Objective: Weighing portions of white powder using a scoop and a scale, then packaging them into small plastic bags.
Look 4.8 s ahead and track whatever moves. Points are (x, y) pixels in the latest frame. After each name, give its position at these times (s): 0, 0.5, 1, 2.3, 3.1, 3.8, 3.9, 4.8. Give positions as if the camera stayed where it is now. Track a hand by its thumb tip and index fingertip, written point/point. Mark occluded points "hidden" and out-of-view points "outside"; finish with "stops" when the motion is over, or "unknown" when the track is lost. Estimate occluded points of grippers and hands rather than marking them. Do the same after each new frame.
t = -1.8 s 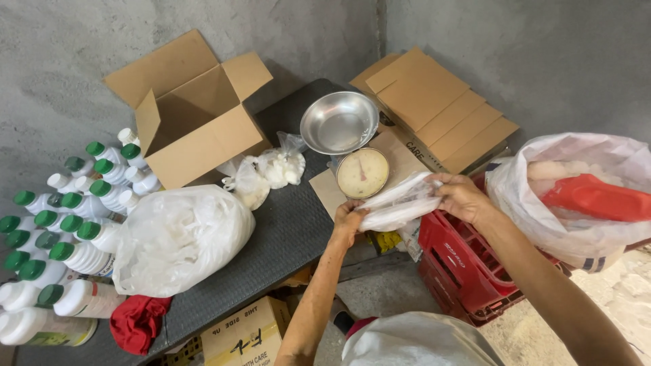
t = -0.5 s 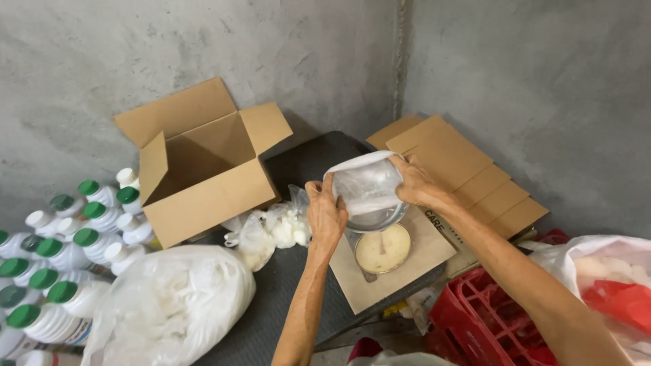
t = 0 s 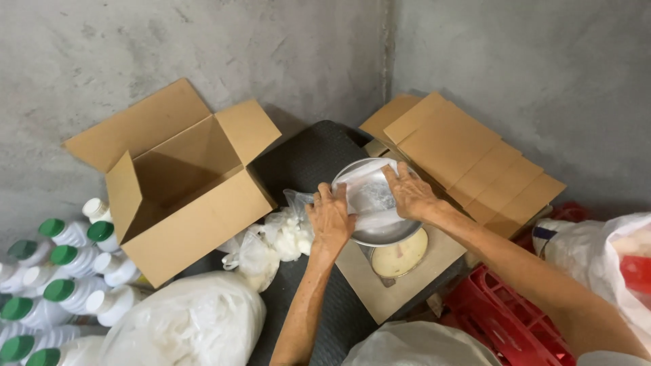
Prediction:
small clear plastic bag: (368, 193) (387, 204) (394, 198) stops
red plastic scoop: (638, 276) (638, 276) (638, 276) outside outside outside outside (617, 274)
left hand: (354, 218)/(342, 188) (368, 204)/(360, 178) (474, 189)/(473, 175) outside outside (645, 293)/(647, 271) (636, 291)/(641, 248) (608, 273)/(566, 233)
right hand: (407, 200)/(386, 165) (416, 196)/(407, 176) (614, 245)/(621, 228) outside outside outside outside (631, 281)/(639, 269)

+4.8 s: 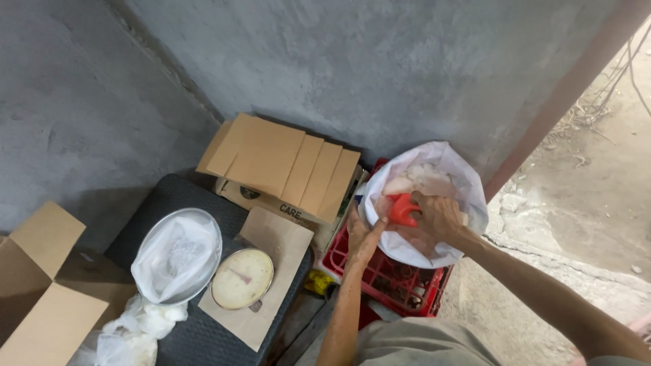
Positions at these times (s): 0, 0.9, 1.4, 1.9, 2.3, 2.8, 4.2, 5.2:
small clear plastic bag: (174, 257) (174, 257) (174, 257) (174, 257) (174, 257) (174, 257) (158, 274) (172, 272)
red plastic scoop: (407, 210) (409, 199) (454, 199) (469, 183) (463, 168) (320, 205) (129, 281) (92, 300)
left hand: (385, 220)/(354, 199) (380, 203)/(358, 184) (414, 198)/(401, 203) (417, 219)/(419, 198) (389, 217)/(390, 193) (214, 262)/(201, 249) (130, 299)/(130, 296) (144, 292)/(108, 283)
right hand: (411, 214)/(414, 201) (415, 207)/(423, 194) (464, 210)/(473, 201) (491, 192)/(505, 183) (488, 175)/(498, 170) (354, 194)/(362, 183) (165, 260)/(147, 246) (123, 265)/(110, 264)

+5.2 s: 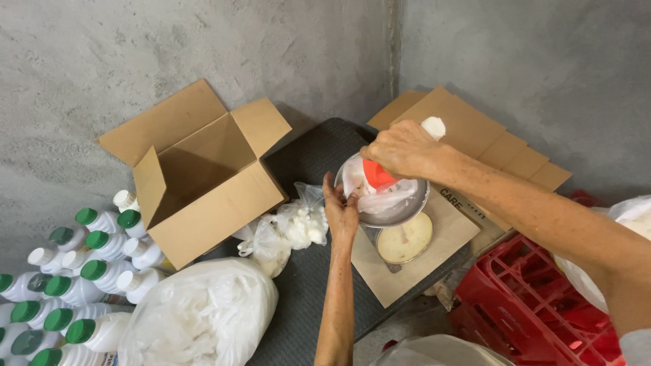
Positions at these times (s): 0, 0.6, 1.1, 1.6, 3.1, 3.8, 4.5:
small clear plastic bag: (374, 190) (376, 187) (374, 190) (378, 190) (391, 182) stops
red plastic scoop: (382, 171) (403, 170) (387, 175) (403, 175) outside (616, 261) (607, 248)
left hand: (353, 194)/(327, 173) (353, 195)/(328, 171) (355, 196)/(332, 176) (356, 198)/(337, 177) (607, 265)/(573, 231) (590, 274)/(566, 233) (590, 271)/(563, 237)
right hand: (387, 158)/(370, 154) (405, 158)/(398, 157) (392, 167)/(380, 164) (414, 169)/(396, 163) outside/(650, 262) (628, 262)/(632, 258) (615, 255)/(624, 244)

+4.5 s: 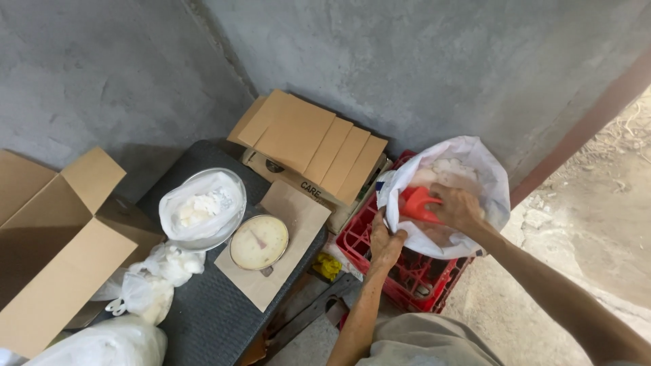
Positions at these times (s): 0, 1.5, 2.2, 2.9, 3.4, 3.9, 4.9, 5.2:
small clear plastic bag: (201, 208) (201, 208) (190, 225) (195, 222) (192, 220) (189, 217) (194, 208) (194, 208)
red plastic scoop: (420, 204) (458, 142) (290, 164) (261, 178) (257, 173) (262, 176) (401, 149) (464, 174)
left hand: (402, 232)/(384, 207) (378, 208)/(376, 188) (155, 236)/(131, 230) (162, 199)/(166, 196) (161, 203)/(165, 196) (160, 205)/(154, 193) (288, 215)/(284, 212) (420, 188)/(414, 179)
right hand: (425, 208)/(430, 197) (468, 164)/(479, 159) (240, 192)/(246, 175) (179, 214)/(176, 214) (173, 216)/(175, 216) (194, 208)/(188, 208) (388, 168)/(398, 152) (465, 182)/(470, 166)

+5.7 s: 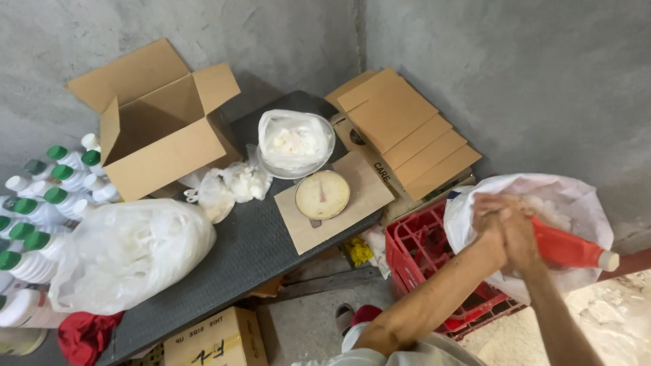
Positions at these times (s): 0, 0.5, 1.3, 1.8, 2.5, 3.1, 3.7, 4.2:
small clear plastic bag: (294, 141) (294, 141) (294, 141) (279, 145) (277, 129) (265, 103) (245, 63) (248, 70)
left hand: (500, 201)/(510, 203) (540, 272)/(542, 240) (300, 181)/(285, 163) (257, 146)/(240, 132) (253, 112)/(256, 112) (216, 52)/(217, 53) outside outside
right hand: (503, 211)/(478, 206) (581, 188)/(576, 181) (348, 156)/(353, 136) (300, 143)/(309, 131) (294, 108)/(298, 102) (281, 40)/(284, 34) outside (282, 97)/(292, 44)

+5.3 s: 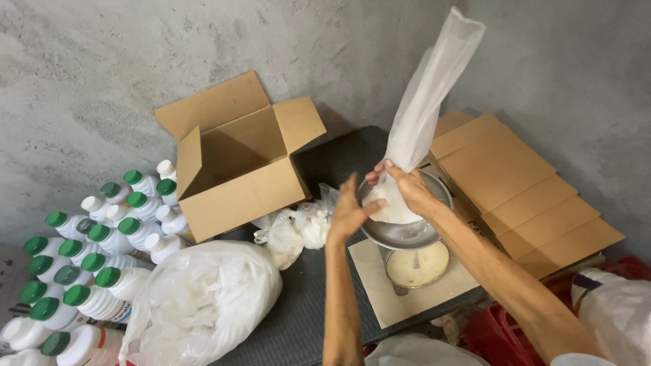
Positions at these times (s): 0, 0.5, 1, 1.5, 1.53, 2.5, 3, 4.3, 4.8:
small clear plastic bag: (405, 163) (406, 173) (420, 206) (420, 210) (418, 210) (434, 189) (387, 208) (395, 186) (395, 196)
left hand: (382, 198)/(353, 169) (414, 198)/(410, 201) (419, 206)/(416, 206) (407, 196)/(406, 204) (406, 197)/(406, 205) (432, 171)/(426, 169) (388, 187)/(383, 188) (391, 200)/(391, 196) (391, 206)/(396, 205)
right hand: (386, 162)/(377, 169) (385, 136)/(380, 146) (560, 109)/(555, 103) (420, 206)/(415, 176) (421, 207)/(417, 179) (408, 264)/(402, 262) (448, 178)/(447, 175) (396, 203)/(399, 198) (400, 202)/(399, 194)

